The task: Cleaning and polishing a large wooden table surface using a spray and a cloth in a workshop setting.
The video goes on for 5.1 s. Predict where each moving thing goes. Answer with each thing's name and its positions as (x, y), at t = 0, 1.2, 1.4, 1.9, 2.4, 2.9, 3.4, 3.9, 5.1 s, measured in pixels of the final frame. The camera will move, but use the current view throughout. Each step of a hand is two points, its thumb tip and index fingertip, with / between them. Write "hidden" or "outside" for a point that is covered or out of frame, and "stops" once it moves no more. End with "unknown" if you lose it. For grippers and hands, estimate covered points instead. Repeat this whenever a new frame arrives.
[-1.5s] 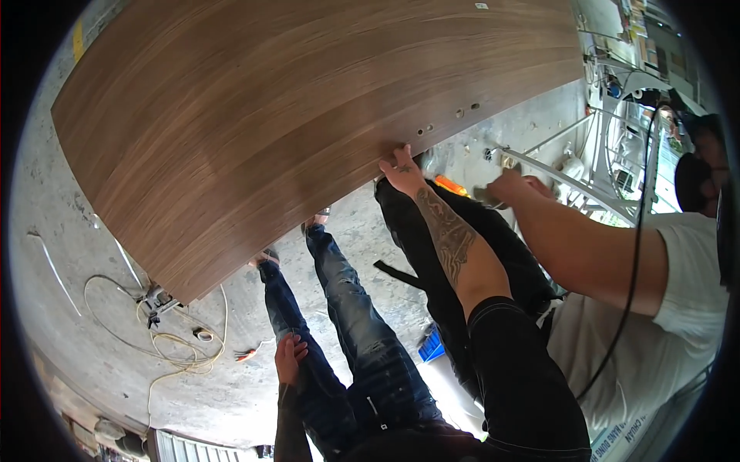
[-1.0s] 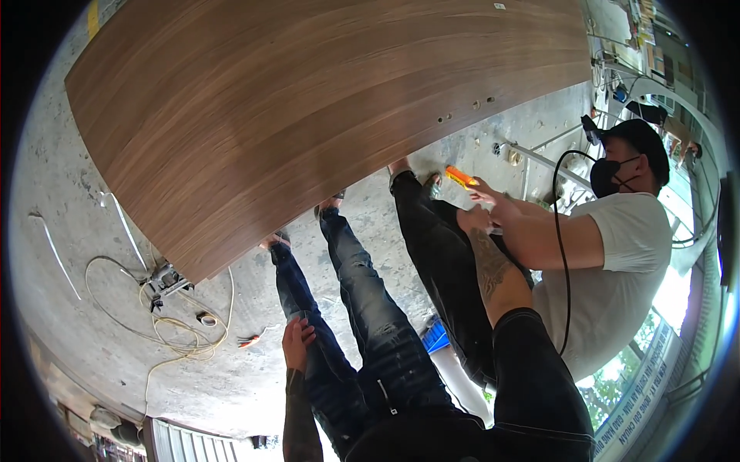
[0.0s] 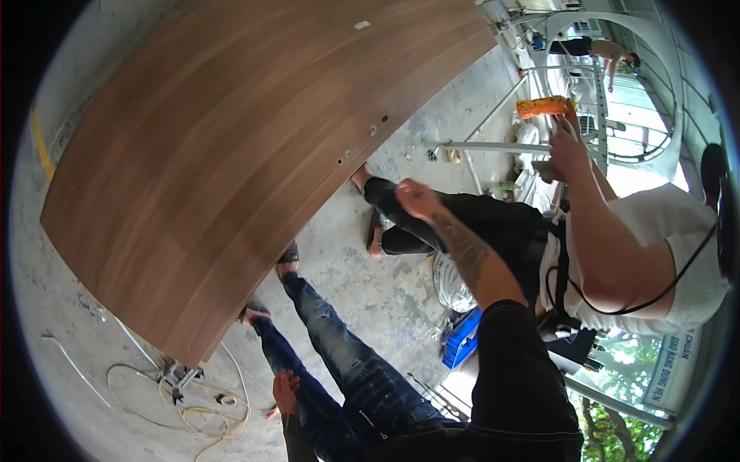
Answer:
left hand: (282, 372)/(285, 366) outside outside outside (583, 414)/(588, 390) (597, 397)/(609, 376) (587, 435)/(609, 417) outside/(566, 460) (607, 358)/(613, 333)
right hand: (403, 198)/(402, 198) outside outside outside outside outside outside outside (495, 440)/(467, 447)

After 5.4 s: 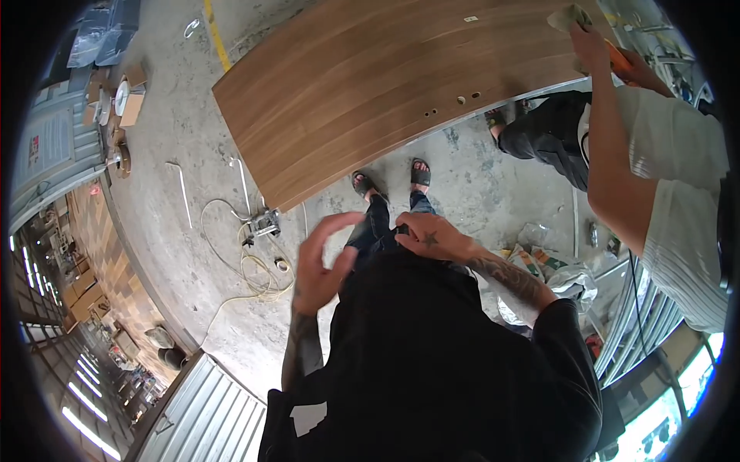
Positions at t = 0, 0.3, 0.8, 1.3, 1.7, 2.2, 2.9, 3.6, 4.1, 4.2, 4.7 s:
beige cleaning cloth: (568, 18) (568, 18) (568, 18) (568, 18) (568, 18) (568, 18) (639, 127) (562, 236) (526, 257) (546, 259) (519, 319)
left hand: (355, 247)/(356, 217) (315, 246)/(311, 223) (317, 250)/(314, 239) (289, 223)/(292, 223) (348, 227)/(346, 218) (335, 238)/(333, 235) (334, 247)/(333, 236) (344, 232)/(341, 226) (327, 215)/(328, 212) (329, 202)/(331, 200) (360, 185)/(363, 180)
right hand: (401, 240)/(400, 225) (434, 208)/(438, 202) (447, 228)/(449, 220) (507, 171)/(516, 159) (524, 164)/(522, 154) (483, 190)/(483, 175) (551, 138)/(549, 134) (525, 229)/(527, 229) (505, 243)/(503, 246) (512, 238)/(508, 239) (507, 189)/(504, 195)

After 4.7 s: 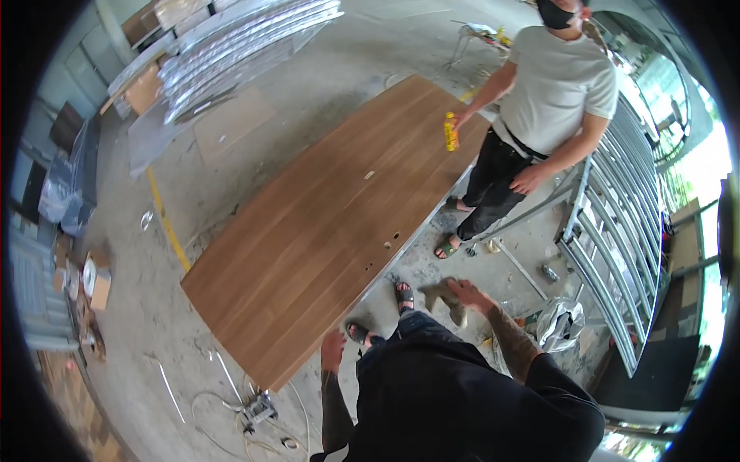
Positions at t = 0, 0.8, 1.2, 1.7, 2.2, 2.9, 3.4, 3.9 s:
beige cleaning cloth: (445, 300) (412, 260) (395, 278) (368, 358) outside (253, 411) (287, 298) (254, 304)
left hand: (336, 339)/(337, 336) (390, 301)/(398, 290) (361, 319)/(366, 305) (358, 348)/(374, 338) (290, 418)/(301, 393) (334, 385)/(336, 377) (311, 403)/(302, 395) (307, 424)/(298, 413)
right hand: (444, 283)/(446, 290) (411, 310)/(392, 293) (415, 319)/(401, 301) (391, 322)/(381, 308) (339, 375)/(351, 378) (328, 355)/(316, 359) (365, 299)/(363, 295) (308, 333)/(304, 321)

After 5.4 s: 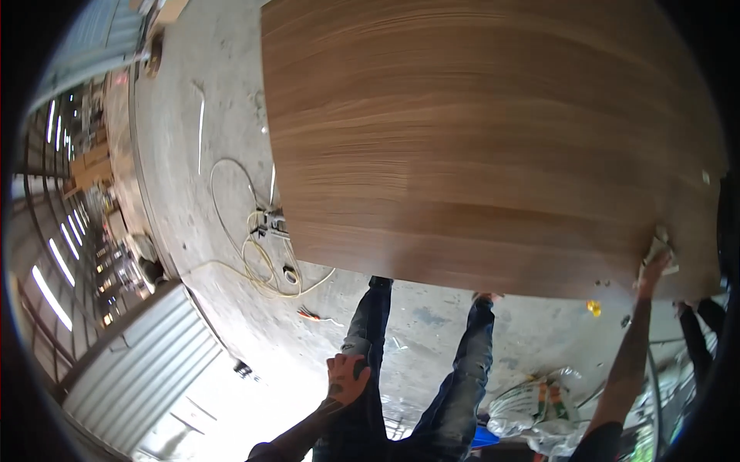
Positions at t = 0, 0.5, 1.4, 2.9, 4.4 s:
beige cleaning cloth: (659, 252) (329, 68) (290, 20) (322, 251) (624, 257)
left hand: (369, 368)/(362, 354) (339, 317)/(339, 309) (320, 131)/(289, 125) (284, 317)/(282, 312) (518, 251)/(469, 223)
right hand: (662, 249)/(669, 245) (339, 97)/(317, 75) (297, 32)/(283, 17) (331, 255)/(318, 246) (605, 278)/(629, 256)

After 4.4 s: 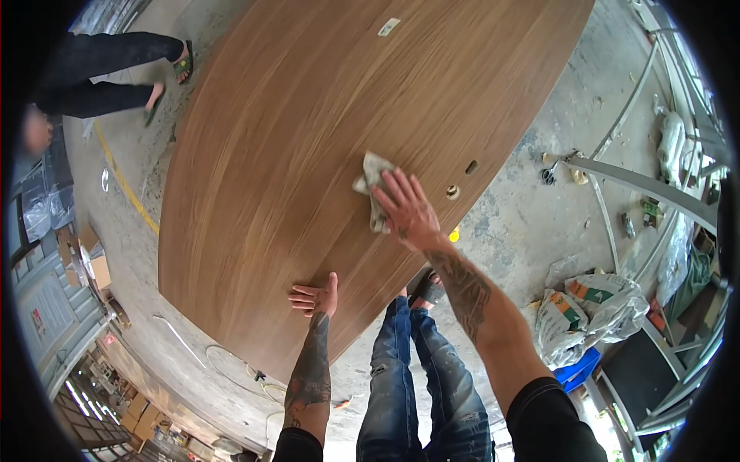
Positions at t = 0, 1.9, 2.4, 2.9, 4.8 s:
beige cleaning cloth: (379, 191) (465, 77) (542, 27) (527, 81) (526, 20)
left hand: (332, 273)/(297, 286) (366, 138)/(311, 157) (382, 137)/(338, 166) (483, 86)/(444, 104) (468, 41)/(443, 46)
right hand: (389, 221)/(376, 186) (482, 104)/(462, 78) (535, 44)/(543, 22) (546, 98)/(532, 82) (543, 32)/(526, 19)

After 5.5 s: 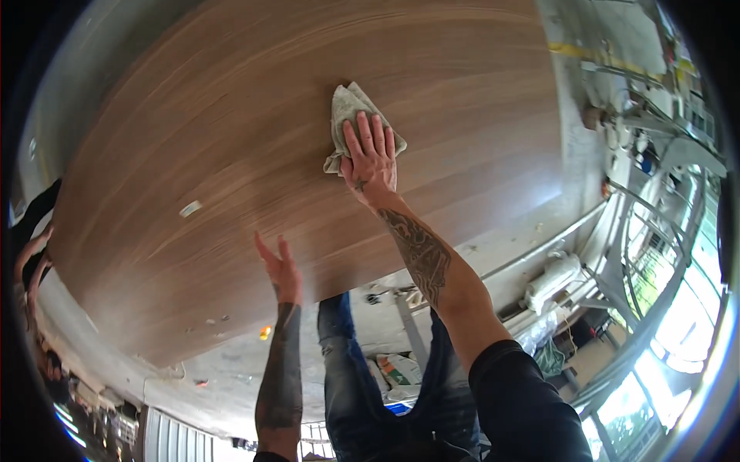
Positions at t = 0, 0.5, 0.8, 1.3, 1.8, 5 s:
beige cleaning cloth: (358, 127) (563, 158) (458, 152) (212, 148) (583, 137) (564, 28)
left hand: (283, 238)/(256, 230) (349, 193)/(284, 206) (355, 202)/(285, 209) (347, 201)/(290, 206) (368, 198)/(293, 203) (280, 112)/(242, 140)
right hand: (347, 157)/(349, 122) (568, 152)/(569, 142) (465, 180)/(464, 160) (228, 171)/(211, 143) (557, 137)/(555, 128) (545, 21)/(543, 13)

